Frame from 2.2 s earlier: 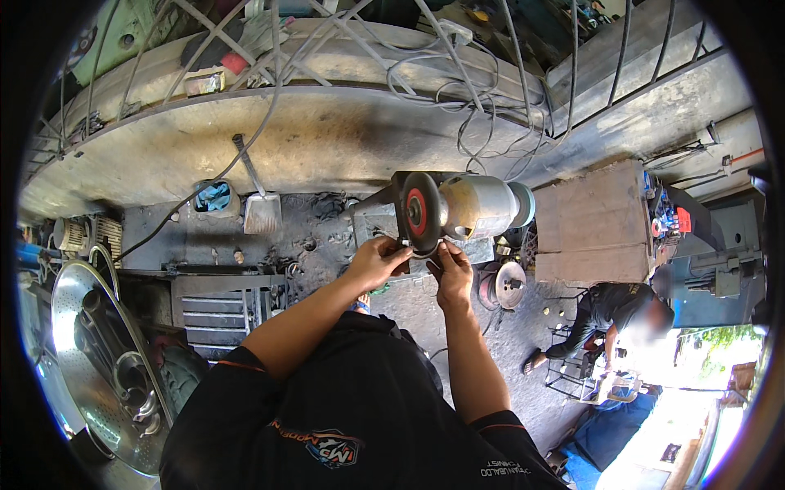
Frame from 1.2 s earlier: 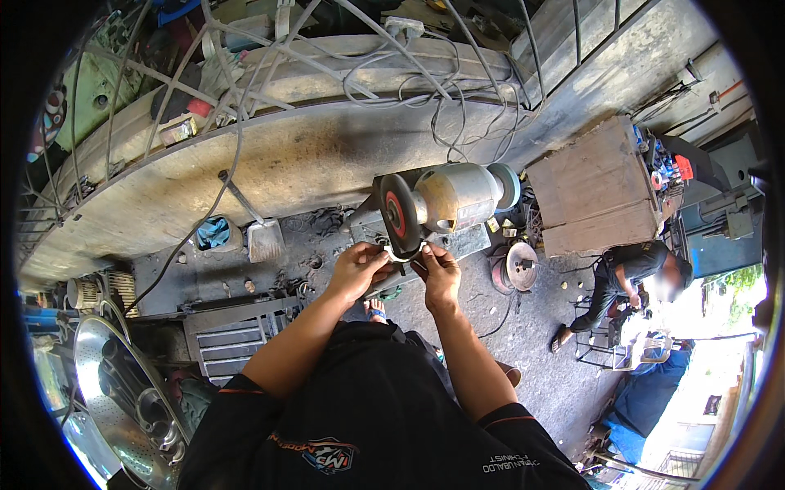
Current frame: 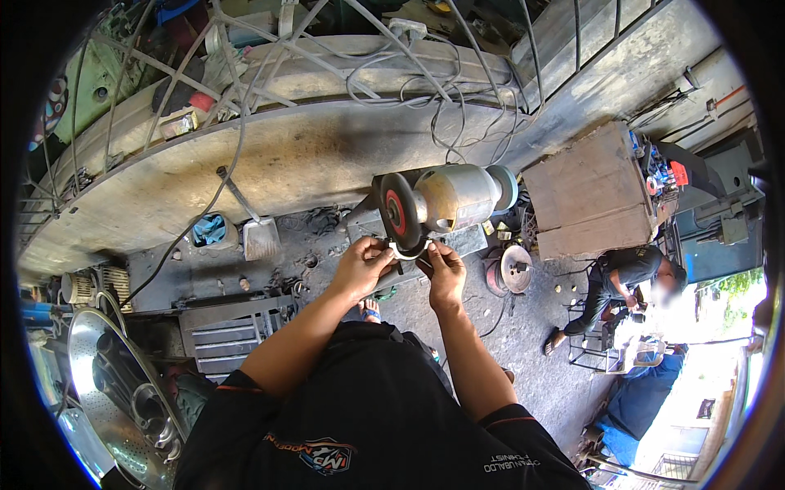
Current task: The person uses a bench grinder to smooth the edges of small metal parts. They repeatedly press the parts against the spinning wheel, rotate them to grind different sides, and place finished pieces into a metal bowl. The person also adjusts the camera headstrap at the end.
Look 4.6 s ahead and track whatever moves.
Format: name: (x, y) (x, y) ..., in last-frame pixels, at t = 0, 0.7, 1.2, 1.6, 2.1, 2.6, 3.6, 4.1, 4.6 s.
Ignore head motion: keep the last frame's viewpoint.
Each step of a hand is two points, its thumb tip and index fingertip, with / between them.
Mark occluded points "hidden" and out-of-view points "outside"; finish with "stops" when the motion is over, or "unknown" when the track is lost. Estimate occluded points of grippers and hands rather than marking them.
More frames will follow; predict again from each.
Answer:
curved metal bearing cap: (411, 255) (403, 263) (409, 256) (399, 268) (408, 272) (404, 256) stops
left hand: (390, 252)/(388, 250) (383, 254)/(379, 257) (388, 247)/(383, 252) (382, 260)/(377, 262) (389, 276)/(383, 271) (386, 248)/(382, 249) (384, 243)/(382, 246) stops
right hand: (432, 247)/(430, 244) (424, 251)/(421, 251) (427, 239)/(424, 240) (421, 254)/(419, 254) (430, 263)/(426, 258) (426, 248)/(420, 245) (422, 241)/(418, 240) stops

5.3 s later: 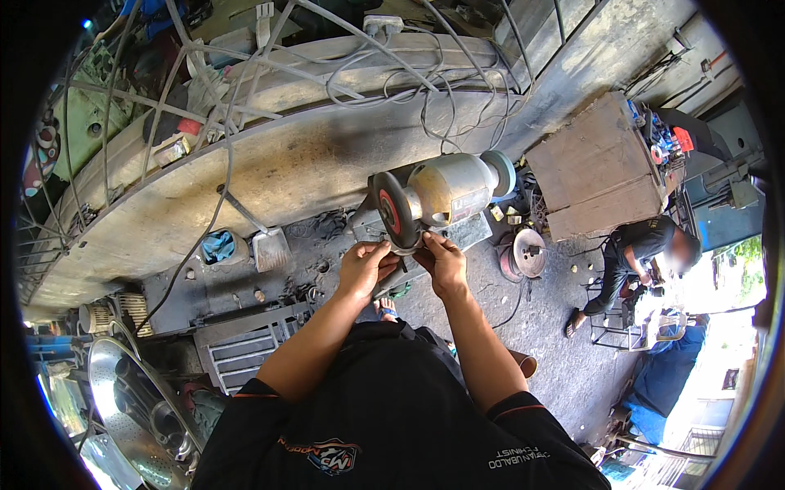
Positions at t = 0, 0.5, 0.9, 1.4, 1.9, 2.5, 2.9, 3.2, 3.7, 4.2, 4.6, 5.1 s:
curved metal bearing cap: (406, 250) (409, 249) (407, 260) (444, 319) (415, 267) (411, 253) (406, 258) (410, 251) (407, 254) stops
left hand: (385, 243)/(385, 246) (391, 244)/(390, 246) (391, 263)/(386, 262) (423, 314)/(422, 285) (396, 271)/(391, 270) (395, 248)/(396, 254) (387, 247)/(394, 258) (391, 239)/(398, 251) (388, 246)/(391, 259) (387, 249)/(392, 261) (389, 242)/(389, 250) (386, 247)/(389, 258)
right hand: (428, 235)/(424, 235) (432, 234)/(428, 233) (431, 243)/(423, 241) (433, 286)/(416, 297) (450, 258)/(437, 257) (431, 241)/(427, 235) (425, 242)/(420, 238) (429, 235)/(423, 231) (425, 239)/(419, 233) (425, 242)/(419, 236) stops

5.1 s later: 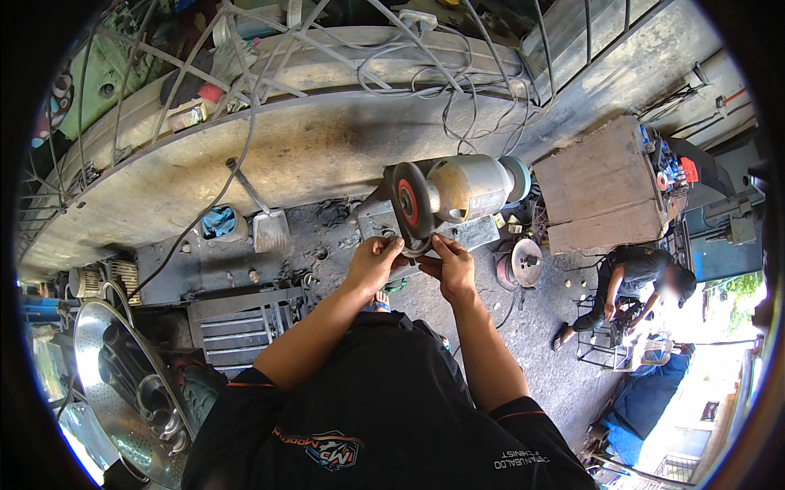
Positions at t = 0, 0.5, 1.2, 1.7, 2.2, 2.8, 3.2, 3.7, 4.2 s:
left hand: (400, 237)/(400, 249) (404, 231)/(405, 245) (414, 263)/(405, 261) (404, 234)/(403, 240) (397, 238)/(399, 250) (399, 238)/(400, 249) (399, 232)/(403, 245) (398, 239)/(399, 250) (401, 230)/(405, 241)
right hand: (436, 237)/(432, 236) (440, 230)/(434, 229) (449, 253)/(442, 247) (444, 242)/(441, 238) (439, 242)/(437, 242) (438, 241)/(435, 241) (439, 237)/(436, 238) (437, 242)/(435, 242) (441, 235)/(438, 236)

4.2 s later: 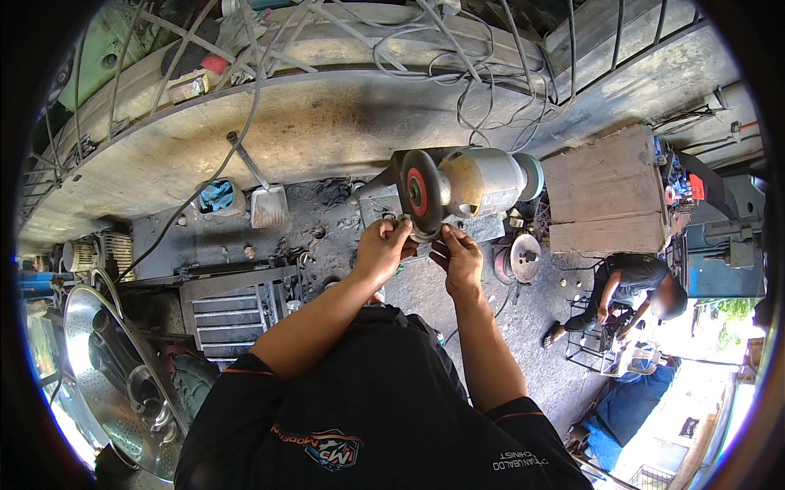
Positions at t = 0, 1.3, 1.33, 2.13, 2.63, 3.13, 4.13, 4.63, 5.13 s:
curved metal bearing cap: (424, 238) (423, 244) (424, 244) (411, 256) (396, 233) (401, 232) stops
left hand: (407, 220)/(410, 231) (404, 229)/(404, 232) (403, 231)/(403, 233) (393, 279)/(391, 251) (392, 251)/(379, 234) (404, 245)/(391, 228) (395, 244)/(387, 225) (395, 242)/(389, 224) (389, 228)/(382, 216)
right hand: (448, 228)/(444, 228) (444, 238)/(442, 235) (444, 240)/(441, 236) (437, 272)/(451, 264) (408, 240)/(398, 237) (408, 238)/(400, 234) (406, 243)/(400, 237) (411, 248)/(407, 244) (411, 251)/(406, 240)

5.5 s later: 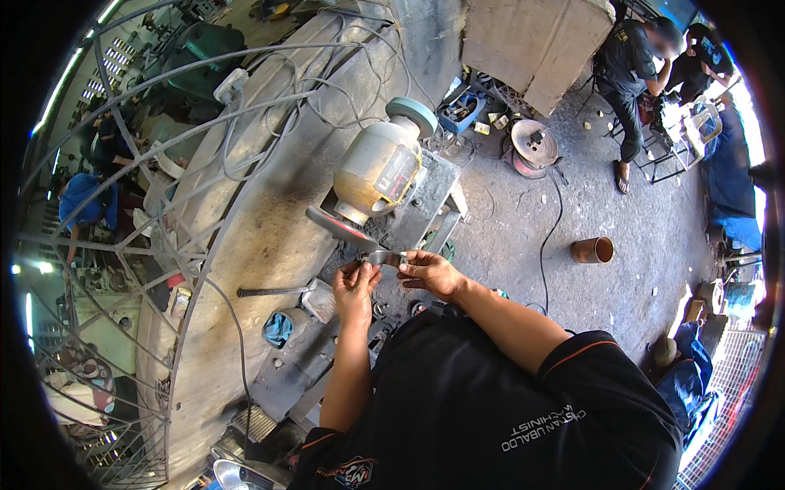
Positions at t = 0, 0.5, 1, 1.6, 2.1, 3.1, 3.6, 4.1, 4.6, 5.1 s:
curved metal bearing cap: (384, 257) (377, 261) (383, 260) (379, 258) (384, 258) (368, 276) (356, 260) (370, 260) (372, 261) (379, 264)
left hand: (365, 265)/(358, 264) (351, 270)/(349, 266) (360, 263)/(360, 264) (356, 262)/(358, 263) (362, 260)/(364, 262) (343, 287)/(350, 274) (356, 274)/(341, 266) (369, 273)/(354, 269) (369, 275)/(355, 273) (365, 285)/(358, 274)
right hand: (401, 266)/(399, 261) (396, 273)/(395, 264) (403, 272)/(404, 264) (400, 268)/(402, 264) (405, 268)/(407, 264) (384, 294)/(386, 278) (375, 260)/(367, 268) (386, 259)/(380, 268) (389, 258)/(384, 267) (399, 264)/(394, 258)

